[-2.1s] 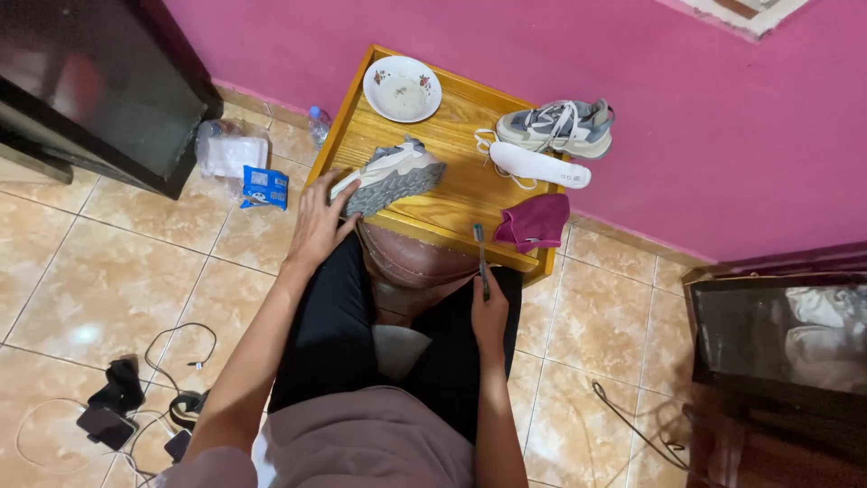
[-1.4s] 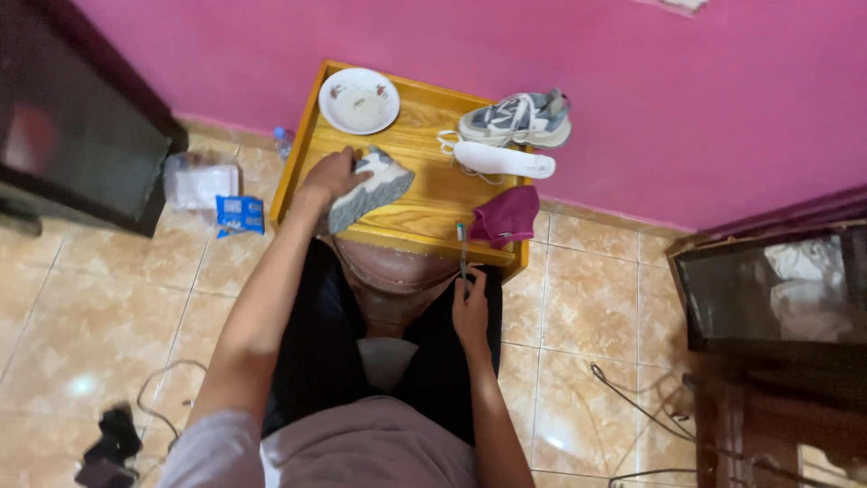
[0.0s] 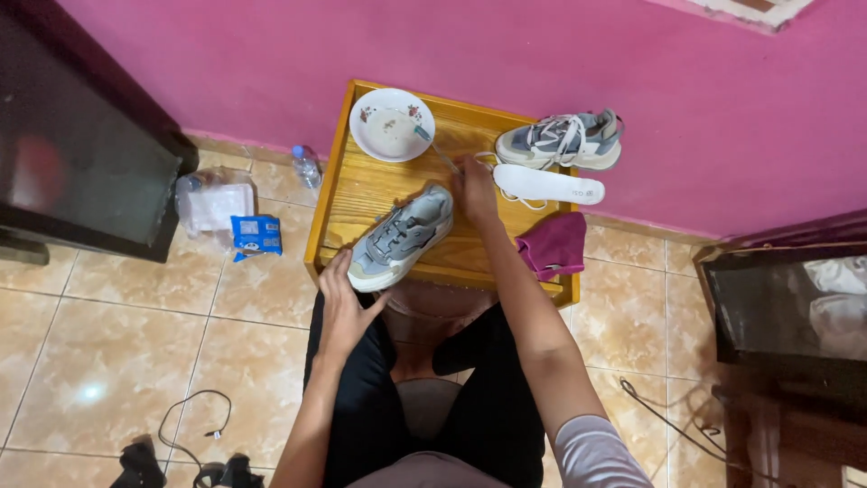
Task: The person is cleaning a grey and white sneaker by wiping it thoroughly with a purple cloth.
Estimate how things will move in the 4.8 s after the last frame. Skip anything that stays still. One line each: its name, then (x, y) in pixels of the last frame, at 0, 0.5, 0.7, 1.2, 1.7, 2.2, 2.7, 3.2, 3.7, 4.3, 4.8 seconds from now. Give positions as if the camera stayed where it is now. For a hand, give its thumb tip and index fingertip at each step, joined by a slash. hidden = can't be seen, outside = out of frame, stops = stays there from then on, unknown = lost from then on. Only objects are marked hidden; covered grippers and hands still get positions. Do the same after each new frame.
grey and white sneaker with dark laces: (401, 237) (400, 245) (399, 247) (382, 276) (390, 283) (398, 275) (399, 271) (395, 278) (402, 271) (389, 272) (396, 272)
purple cloth: (553, 245) (544, 243) (548, 244) (500, 277) (419, 296) (418, 298) (415, 310) (439, 290) (446, 279) (431, 275) (447, 256)
left hand: (391, 295)/(351, 250) (394, 296)/(344, 251) (400, 296)/(336, 254) (375, 300)/(319, 286) (403, 323)/(330, 282) (411, 320)/(344, 284) (413, 321)/(343, 280) (412, 318)/(341, 282) (417, 316)/(349, 276) (395, 306)/(329, 282) (396, 310)/(326, 285)
right hand: (454, 175)/(455, 160) (535, 238)/(580, 214) (562, 257)/(583, 228) (513, 301)/(529, 279) (417, 323)/(413, 291) (415, 340)/(398, 312) (422, 343)/(408, 317) (448, 307)/(432, 287) (463, 292)/(447, 271) (443, 285)/(430, 260) (463, 262)/(458, 237)

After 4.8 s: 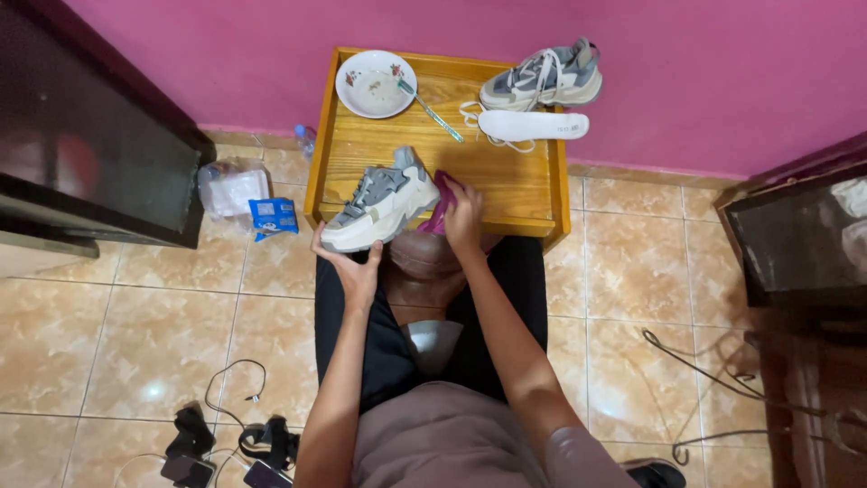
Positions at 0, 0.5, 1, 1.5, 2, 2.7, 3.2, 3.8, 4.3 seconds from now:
grey and white sneaker with dark laces: (381, 205) (381, 203) (380, 204) (388, 204) (393, 210) (407, 207) (404, 207) (389, 196) (383, 202)
purple cloth: (440, 202) (440, 188) (408, 235) (422, 239) (422, 249) (410, 265) (427, 245) (413, 250) (407, 252)
left hand: (383, 238)/(320, 222) (383, 237)/(321, 222) (388, 241)/(322, 223) (403, 250)/(335, 220) (387, 249)/(352, 216) (388, 258)/(371, 229) (390, 253)/(370, 224) (383, 243)/(366, 220) (366, 249)/(348, 227)
right hand: (452, 202)/(443, 177) (446, 187)/(439, 169) (422, 243)/(402, 210) (434, 247)/(425, 213) (433, 256)/(428, 222) (413, 275)/(403, 242) (434, 250)/(428, 218) (420, 257)/(408, 227) (406, 269)/(390, 240)

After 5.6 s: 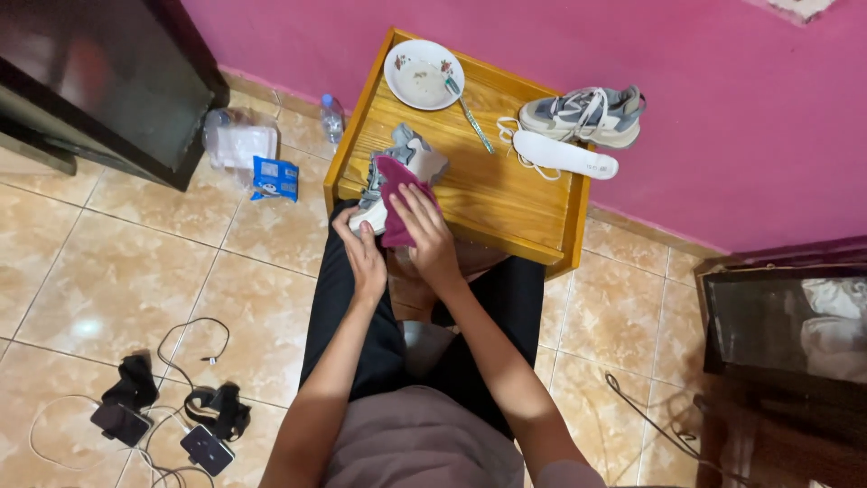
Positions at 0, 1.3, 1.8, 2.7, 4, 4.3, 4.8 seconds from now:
grey and white sneaker with dark laces: (397, 172) (394, 187) (394, 187) (407, 196) (411, 196) (411, 184) (404, 188)
purple cloth: (402, 199) (439, 174) (449, 167) (472, 188) (448, 228) (407, 236) (481, 192)
left hand: (361, 224)/(355, 209) (357, 224)/(351, 209) (347, 221)/(343, 207) (362, 227)/(356, 211) (380, 230)/(372, 210) (367, 227)/(363, 210) (357, 225)/(359, 209)
right hand: (407, 216)/(387, 196) (456, 198)/(440, 157) (450, 176)/(450, 163) (476, 185)/(483, 172) (431, 264)/(442, 233) (418, 265)/(405, 239) (475, 219)/(487, 199)

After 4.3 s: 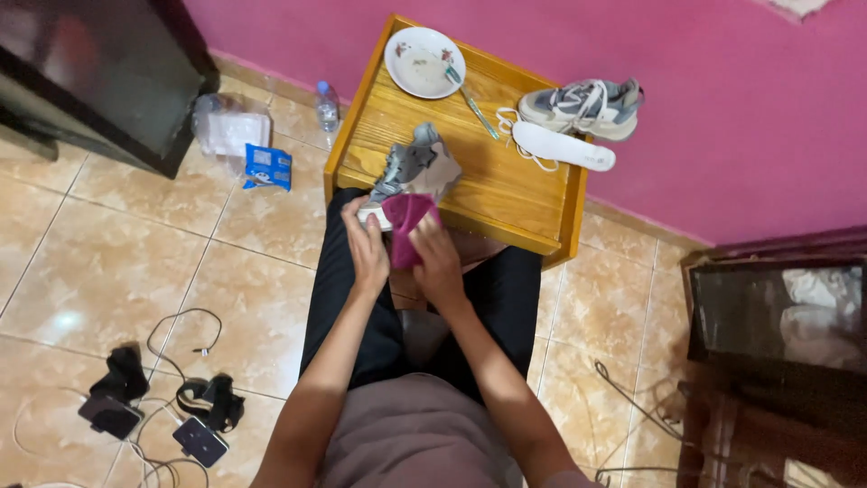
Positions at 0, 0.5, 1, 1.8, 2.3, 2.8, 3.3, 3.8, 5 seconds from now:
grey and white sneaker with dark laces: (412, 174) (406, 177) (409, 180) (402, 185) (410, 193) (432, 194) (454, 186) (461, 190) (452, 176)
purple cloth: (408, 225) (480, 182) (462, 171) (428, 204) (502, 215) (455, 228) (453, 282) (519, 272) (501, 212)
left hand: (369, 216)/(364, 199) (360, 213)/(361, 198) (365, 217)/(354, 197) (360, 219)/(359, 205) (375, 213)/(357, 197) (434, 234)/(415, 202) (457, 241)/(462, 214) (415, 180)/(428, 147) (430, 208)/(398, 166)
right hand: (419, 254)/(406, 228) (474, 209)/(486, 189) (470, 185)/(469, 153) (417, 242)/(421, 202) (524, 209)/(529, 212) (449, 234)/(451, 217) (462, 275)/(469, 266) (548, 273)/(535, 269) (520, 197)/(512, 196)

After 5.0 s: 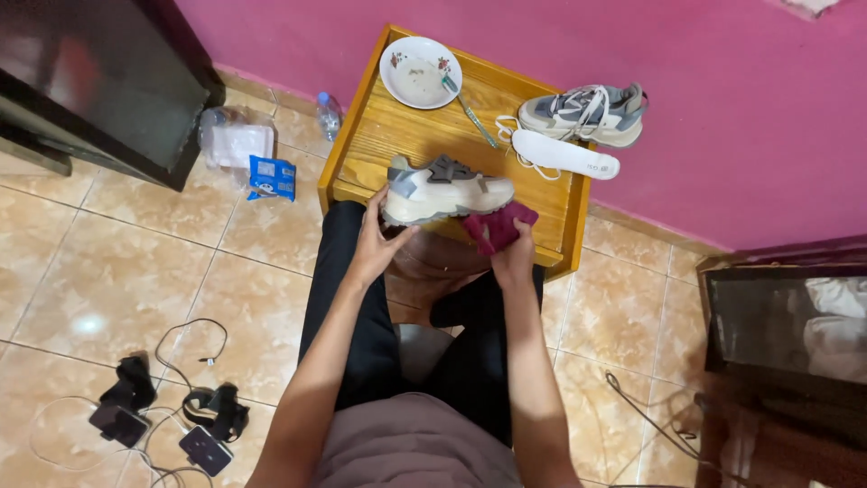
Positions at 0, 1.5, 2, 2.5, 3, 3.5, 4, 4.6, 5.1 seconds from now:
grey and white sneaker with dark laces: (444, 191) (446, 181) (429, 182) (438, 189) (440, 186) (450, 209) (443, 211) (437, 206) (435, 209)
purple cloth: (499, 225) (414, 200) (456, 165) (504, 196) (465, 194) (525, 184) (508, 216) (440, 269) (499, 210)
left hand: (422, 224)/(390, 182) (404, 218)/(388, 176) (423, 220)/(397, 181) (420, 224)/(399, 184) (412, 225)/(397, 188) (425, 248)/(404, 193) (425, 246)/(402, 197) (421, 243)/(391, 195) (431, 249)/(391, 196)
right hand: (518, 210)/(510, 208) (435, 242)/(401, 206) (448, 206)/(452, 167) (500, 234)/(495, 198) (486, 230)/(458, 197) (516, 198)/(518, 186) (489, 237)/(508, 211) (454, 265)/(452, 250) (491, 237)/(500, 203)

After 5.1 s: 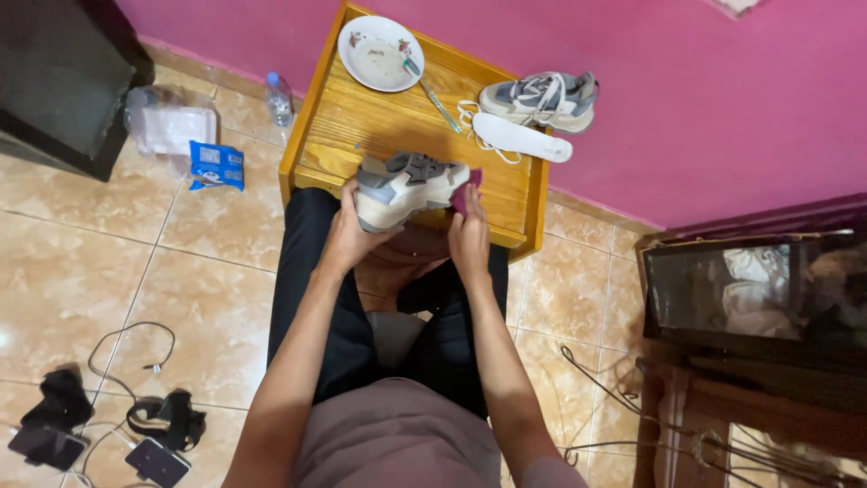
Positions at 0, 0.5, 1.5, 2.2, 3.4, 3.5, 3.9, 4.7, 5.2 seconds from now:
grey and white sneaker with dark laces: (408, 188) (411, 190) (404, 185) (403, 181) (413, 202) (416, 204) (428, 207) (401, 186) (408, 186)
purple cloth: (467, 190) (460, 204) (457, 173) (428, 247) (436, 242) (439, 250) (444, 270) (475, 199) (408, 234)
left hand: (406, 229)/(362, 175) (408, 230)/(367, 178) (403, 224)/(362, 173) (394, 224)/(361, 179) (412, 255)/(392, 178) (412, 252)/(395, 185) (408, 262)/(411, 191) (386, 228)/(357, 159) (391, 230)/(364, 176)
right hand: (461, 216)/(469, 183) (445, 221)/(458, 194) (454, 197)/(465, 167) (456, 248)/(451, 234) (432, 234)/(433, 219) (440, 242)/(436, 232) (455, 259)/(460, 249) (476, 188)/(486, 183) (402, 250)/(412, 214)

